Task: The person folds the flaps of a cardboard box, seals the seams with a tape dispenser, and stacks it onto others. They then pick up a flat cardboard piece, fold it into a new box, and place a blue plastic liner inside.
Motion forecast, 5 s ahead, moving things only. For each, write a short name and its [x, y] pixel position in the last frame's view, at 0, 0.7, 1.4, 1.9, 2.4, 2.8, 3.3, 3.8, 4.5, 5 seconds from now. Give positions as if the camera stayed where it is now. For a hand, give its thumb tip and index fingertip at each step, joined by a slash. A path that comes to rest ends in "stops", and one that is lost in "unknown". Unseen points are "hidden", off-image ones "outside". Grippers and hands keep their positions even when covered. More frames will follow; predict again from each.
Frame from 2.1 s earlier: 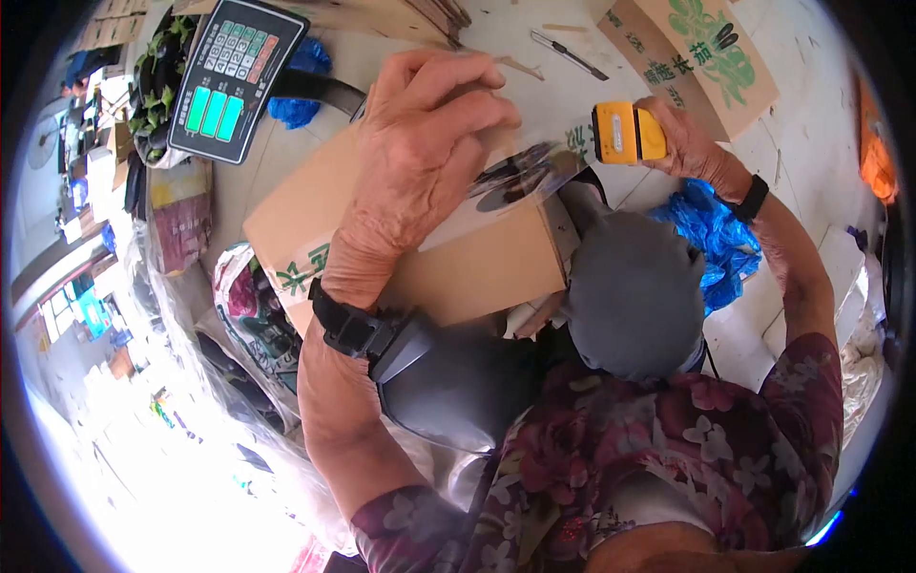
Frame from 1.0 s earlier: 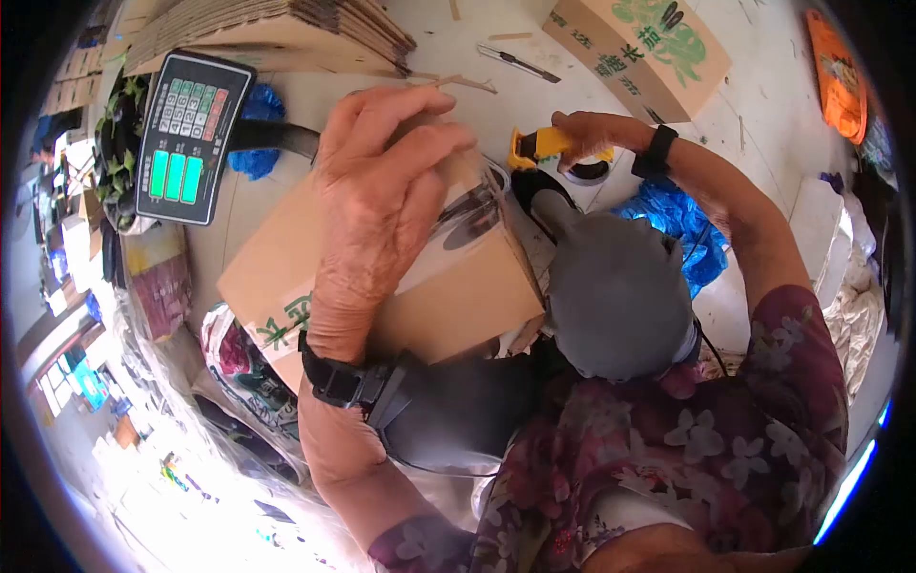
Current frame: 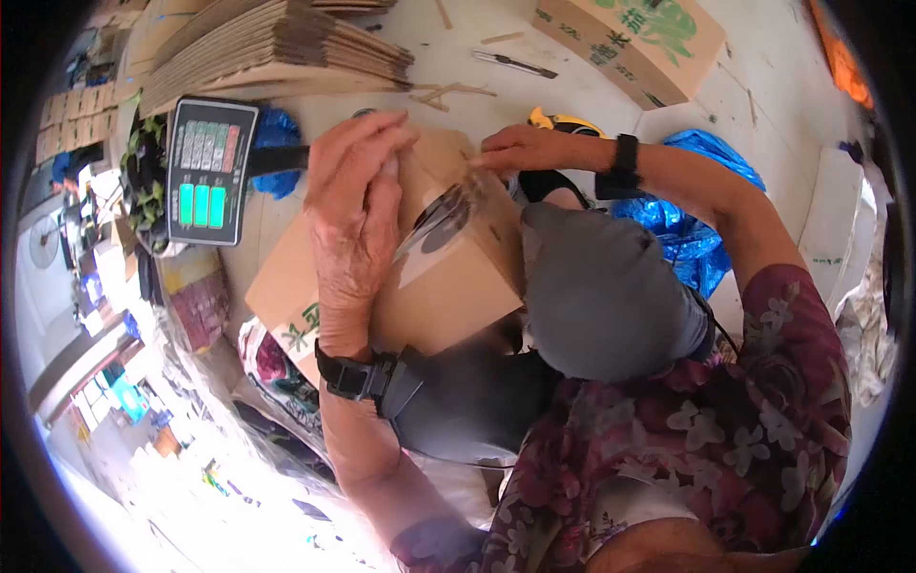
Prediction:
cardboard box with green print: [401, 251] [349, 292] [351, 298] [315, 291] [321, 356] [330, 393] [347, 336] [363, 316] [384, 296] [394, 281]
left hand: [386, 164]/[406, 138] [355, 224]/[311, 184] [267, 285]/[244, 273] [235, 338]/[234, 324] [273, 382]/[267, 358] [270, 406]/[271, 381] [299, 398]/[303, 364] [328, 379]/[317, 340] [359, 341]/[331, 338] [377, 312]/[373, 321]
right hand: [476, 163]/[493, 170] [374, 217]/[335, 157] [370, 232]/[323, 166] [425, 150]/[436, 148] [329, 175]/[307, 150] [333, 512]/[260, 458] [464, 381]/[446, 376] [340, 265]/[340, 215] [379, 230]/[406, 178] [384, 223]/[403, 205]

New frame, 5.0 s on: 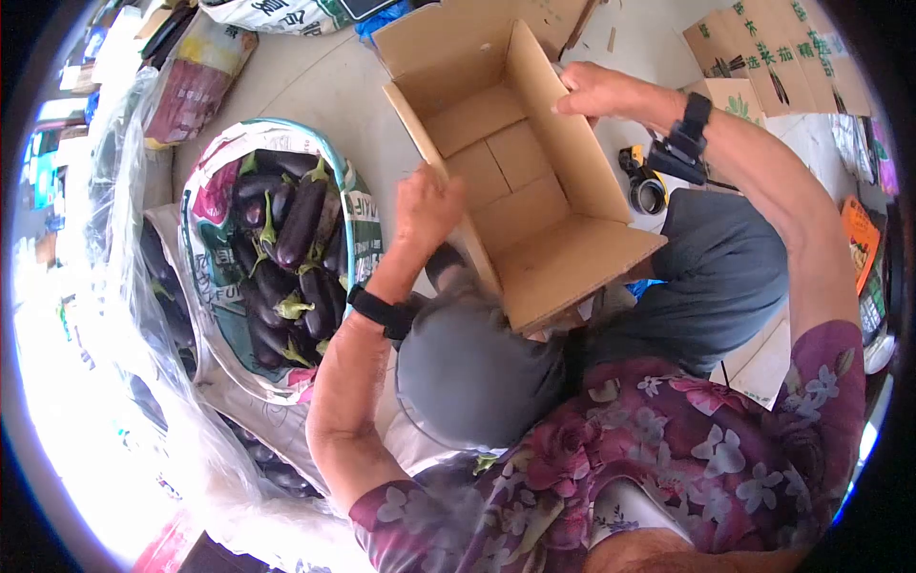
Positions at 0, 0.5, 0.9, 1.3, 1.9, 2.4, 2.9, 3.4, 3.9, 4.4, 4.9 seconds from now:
cardboard box with green print: [508, 165] [515, 166] [553, 159] [537, 138] stops
blue plastic liner bag: [736, 307] [736, 307] [736, 307] [736, 307] [732, 305] [744, 311] [737, 317] [705, 299] [722, 305] [871, 367] hidden
left hand: [460, 183]/[435, 193] [470, 184]/[446, 194] [480, 204]/[461, 193] [396, 221]/[374, 200] [549, 267]/[488, 209] [685, 345]/[667, 288] [722, 380]/[732, 348] [731, 380]/[734, 344] [726, 372]/[733, 338] [747, 374]/[763, 337] [764, 342]/[766, 333]
right hand: [553, 111]/[571, 113] [564, 130]/[568, 137] [705, 181]/[702, 187] [715, 276]/[714, 281] [675, 295]/[684, 293] [726, 275]/[724, 279] [669, 340]/[672, 336] [672, 279]/[674, 286] [693, 274]/[691, 280] [782, 318]/[779, 324] [766, 370]/[783, 345]

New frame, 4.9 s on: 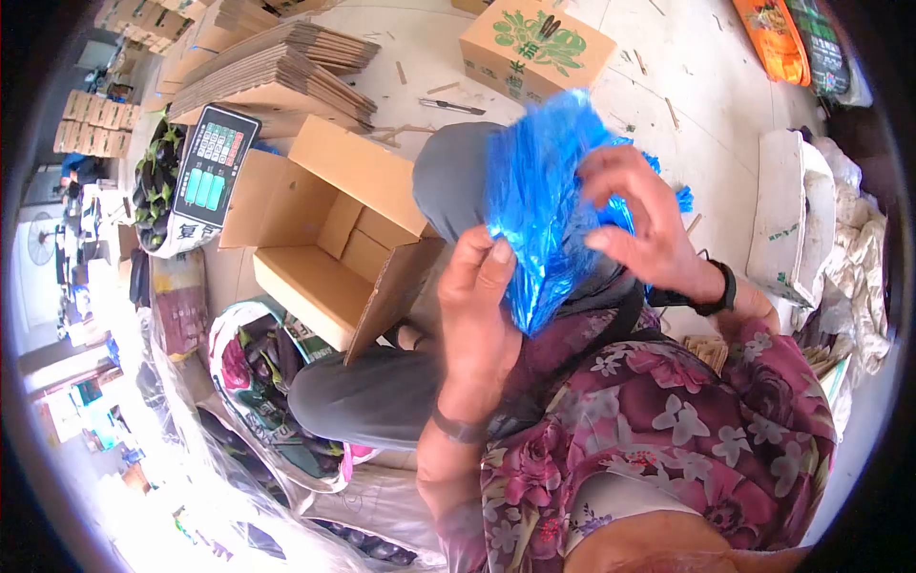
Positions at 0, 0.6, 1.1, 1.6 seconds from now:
blue plastic liner bag: [547, 201] [373, 378] [300, 357] [341, 315]
left hand: [506, 243]/[510, 230] [385, 307]/[433, 261] [272, 333]/[268, 308] [273, 326]/[276, 299]
right hand: [584, 254]/[586, 209] [476, 281]/[456, 252] [476, 179]/[468, 165] [537, 135]/[519, 115]

